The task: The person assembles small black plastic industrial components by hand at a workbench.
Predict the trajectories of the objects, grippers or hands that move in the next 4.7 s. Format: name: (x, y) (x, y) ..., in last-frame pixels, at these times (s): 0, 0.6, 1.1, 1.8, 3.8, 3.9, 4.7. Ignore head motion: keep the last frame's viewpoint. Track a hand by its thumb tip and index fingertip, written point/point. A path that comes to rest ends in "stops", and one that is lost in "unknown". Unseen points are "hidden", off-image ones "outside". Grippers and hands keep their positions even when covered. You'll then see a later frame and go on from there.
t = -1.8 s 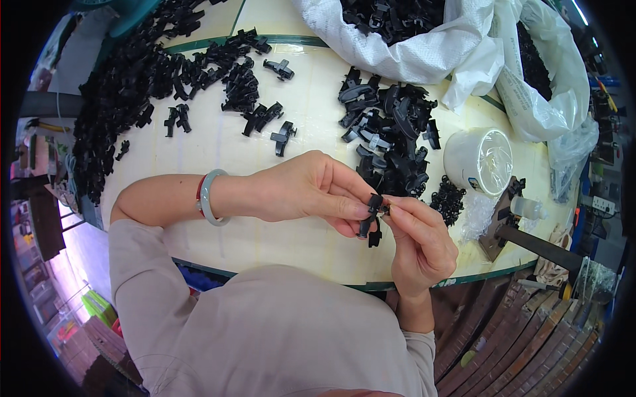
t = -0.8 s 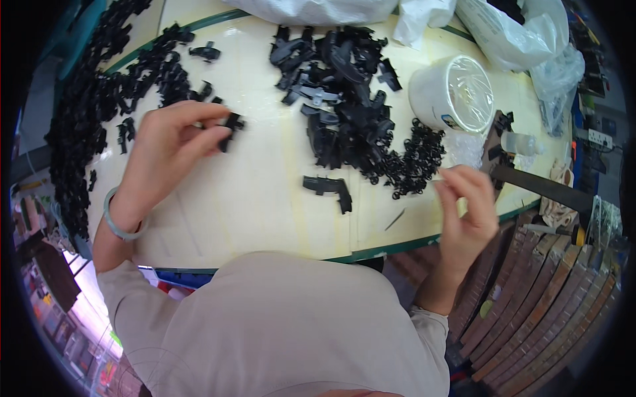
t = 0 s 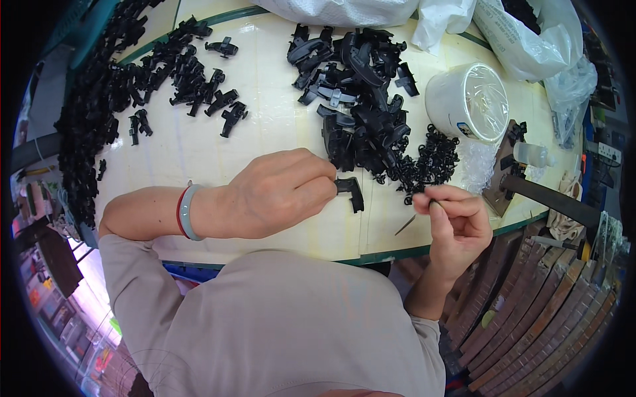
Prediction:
black plastic clip: (340, 185) (330, 193) (325, 176) (330, 178) (354, 184) (355, 184) (345, 185)
small black plastic wheel: (433, 202) (444, 189) (450, 183) (459, 181) (397, 172) (389, 174) (353, 174)
left hand: (323, 197)/(330, 189) (322, 207)/(335, 185) (324, 200)/(348, 176) (320, 183)/(348, 171) (343, 177)/(361, 159) (343, 176)/(362, 158) (333, 185)/(353, 166)
right hand: (430, 203)/(440, 201) (445, 198)/(449, 176) (454, 192)/(457, 173) (463, 191)/(466, 172) (402, 178)/(407, 161) (389, 180)/(392, 164) (360, 185)/(357, 170)

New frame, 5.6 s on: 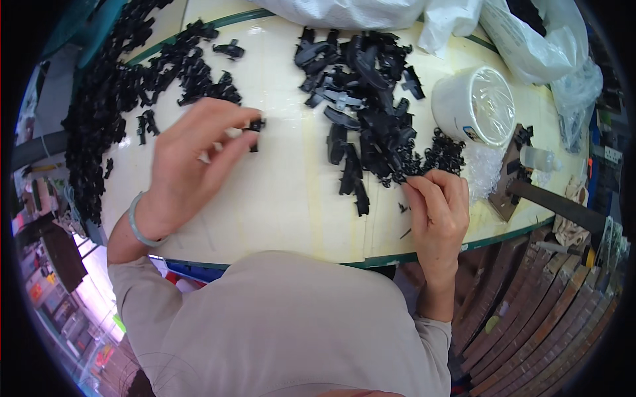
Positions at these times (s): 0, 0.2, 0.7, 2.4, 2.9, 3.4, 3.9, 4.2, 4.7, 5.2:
black plastic clip: (337, 144) (337, 144) (318, 156) (348, 222) (345, 222) (351, 221) (349, 222) (353, 224) (339, 229) (340, 230)
small black plastic wheel: hidden (389, 210) (389, 210) (388, 204) (379, 206) (378, 207) (375, 207) (372, 216) hidden hidden
left hand: (237, 134)/(246, 105) (310, 157)/(319, 130) (311, 171)/(319, 140) (369, 208)/(374, 211) (358, 212)/(363, 211) (352, 214)/(362, 205) (349, 216)/(361, 207) (349, 218)/(363, 208) (347, 225)/(350, 216) (344, 225)/(349, 220)
right hand: (411, 188)/(416, 181) (423, 197)/(430, 188) (391, 224)/(402, 211) (388, 211)/(392, 196) (378, 214)/(382, 202) (376, 215)/(379, 203) (371, 216)/(379, 202) (366, 223)/(383, 210) (415, 235)/(423, 224) (414, 238)/(422, 227)

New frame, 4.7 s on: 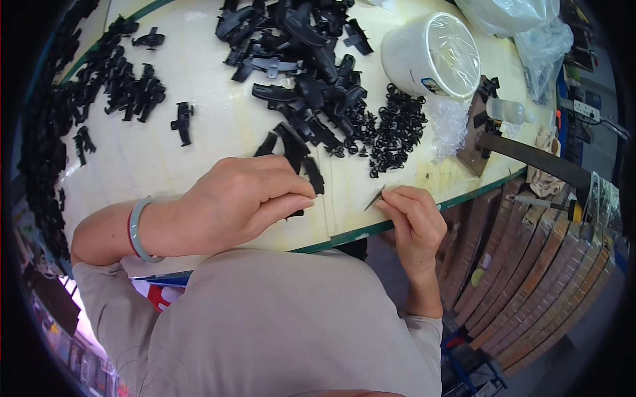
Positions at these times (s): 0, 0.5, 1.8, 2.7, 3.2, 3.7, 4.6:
black plastic clip: (295, 213) (298, 214) (308, 189) (316, 168) (321, 182) (321, 181) (299, 195)
small black plastic wheel: hidden hidden (441, 160) (475, 89) (346, 170) (337, 167) (308, 185)
left hand: (304, 208)/(306, 197) (301, 207)/(305, 201) (296, 193)/(324, 178) (301, 163)/(319, 146) (310, 176)/(325, 162) (308, 177)/(324, 163) (287, 198)/(303, 181)
right hand: (382, 204)/(390, 192) (383, 207)/(389, 195) (434, 163)/(451, 157) (475, 102)/(484, 90) (339, 181)/(351, 168) (337, 177)/(345, 165) (366, 184)/(386, 164)

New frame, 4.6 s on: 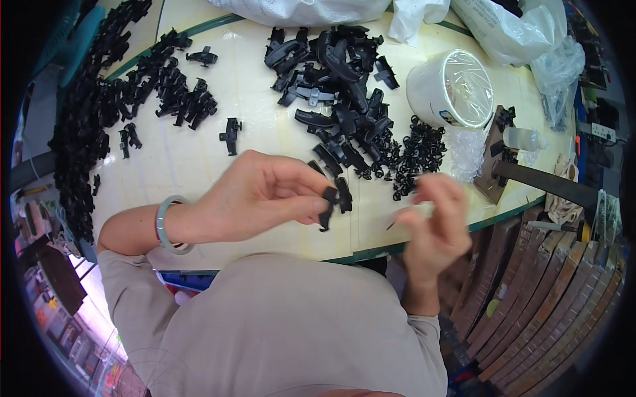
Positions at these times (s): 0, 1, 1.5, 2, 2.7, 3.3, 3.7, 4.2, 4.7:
black plastic clip: hidden (302, 182) (302, 182) (302, 182) (302, 182) (276, 186) (269, 181) (349, 205) (356, 188)
small black plastic wheel: hidden hidden hidden (423, 188) (413, 199) (413, 194) (428, 192) (479, 153) (470, 95)
left hand: (318, 210)/(332, 197) (216, 145)/(210, 111) (239, 113)/(246, 89) (222, 53)/(220, 36) (296, 189)/(295, 151) (278, 195)/(285, 178) (276, 190)/(282, 180) (346, 195)/(359, 193) (347, 181)/(364, 172)
right hand: (388, 203)/(406, 185) (440, 197)/(441, 183) (430, 195)/(426, 182) (431, 191)/(424, 179) (413, 205)/(414, 189) (414, 202)/(417, 189) (432, 200)/(435, 183) (478, 165)/(486, 153) (478, 107)/(479, 90)

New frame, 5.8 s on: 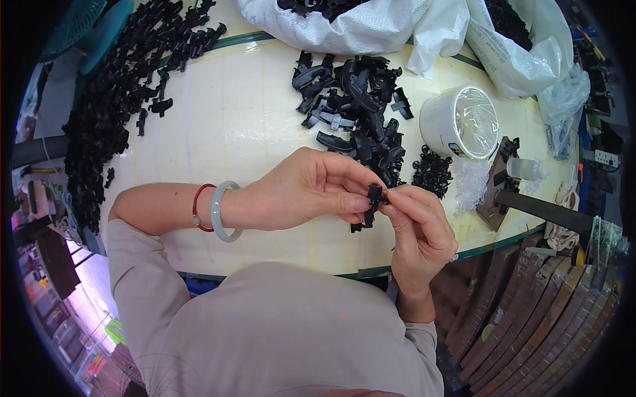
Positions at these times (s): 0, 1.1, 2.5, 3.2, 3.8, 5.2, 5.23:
black plastic clip: (373, 204) (210, 125) (196, 104) stops
black plastic clip: (333, 203) (333, 203) (338, 216) (348, 212) (353, 201) (293, 179) (281, 172)
small black plastic wheel: (385, 199) (217, 116) hidden hidden hidden hidden hidden
small black plastic wheel: hidden (372, 200) (484, 165) (475, 161) (374, 201) (301, 172) (289, 165)
left hand: (364, 205)/(381, 189) (200, 127)/(205, 111) (332, 220)/(348, 213) (343, 208)/(354, 200) (345, 198)/(360, 186) (283, 175)/(297, 158) (271, 167)/(282, 151)
right hand: (382, 205)/(392, 192) (381, 207)/(386, 199) (486, 173)/(492, 162) (474, 172)/(479, 160) (374, 209)/(379, 194) (425, 199)/(442, 185) (426, 194)/(441, 180)

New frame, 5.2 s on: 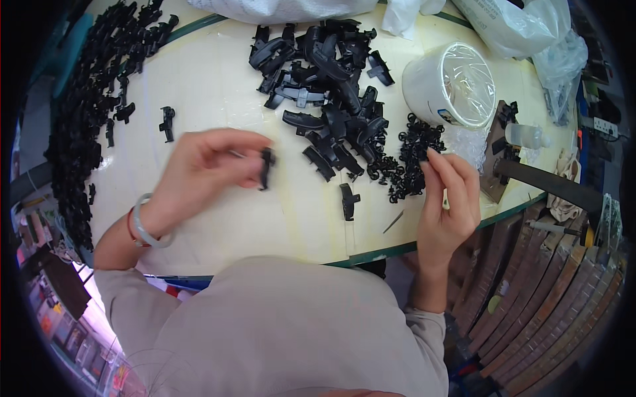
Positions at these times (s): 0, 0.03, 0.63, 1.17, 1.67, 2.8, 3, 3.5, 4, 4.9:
black plastic clip: (266, 169) (253, 163) (184, 125) stops
black plastic clip: (303, 120) (303, 120) (303, 120) (311, 149) (319, 176) (320, 181) (325, 190) (334, 215) (332, 220) (333, 201)
small black plastic wheel: (274, 159) (261, 154) hidden hidden hidden hidden hidden hidden hidden hidden
small black plastic wheel: hidden hidden (425, 180) (404, 186) (401, 183) (422, 176) (409, 178) (353, 191) (347, 194) (470, 86)
left hand: (255, 165)/(268, 144) (241, 159)/(251, 139) (191, 134)/(188, 109) (286, 134)/(313, 116) (309, 178)/(328, 166) (311, 180)/(324, 171) (316, 190)/(329, 180) (325, 215)/(343, 207) (321, 220)/(339, 213) (325, 199)/(339, 185)
right hand: (416, 174)/(434, 157) (418, 168)/(433, 152) (434, 180)/(431, 174) (414, 187)/(407, 172) (405, 195)/(405, 170) (429, 186)/(431, 167) (419, 185)/(418, 169) (358, 202)/(355, 186) (355, 204)/(352, 187) (478, 99)/(480, 84)

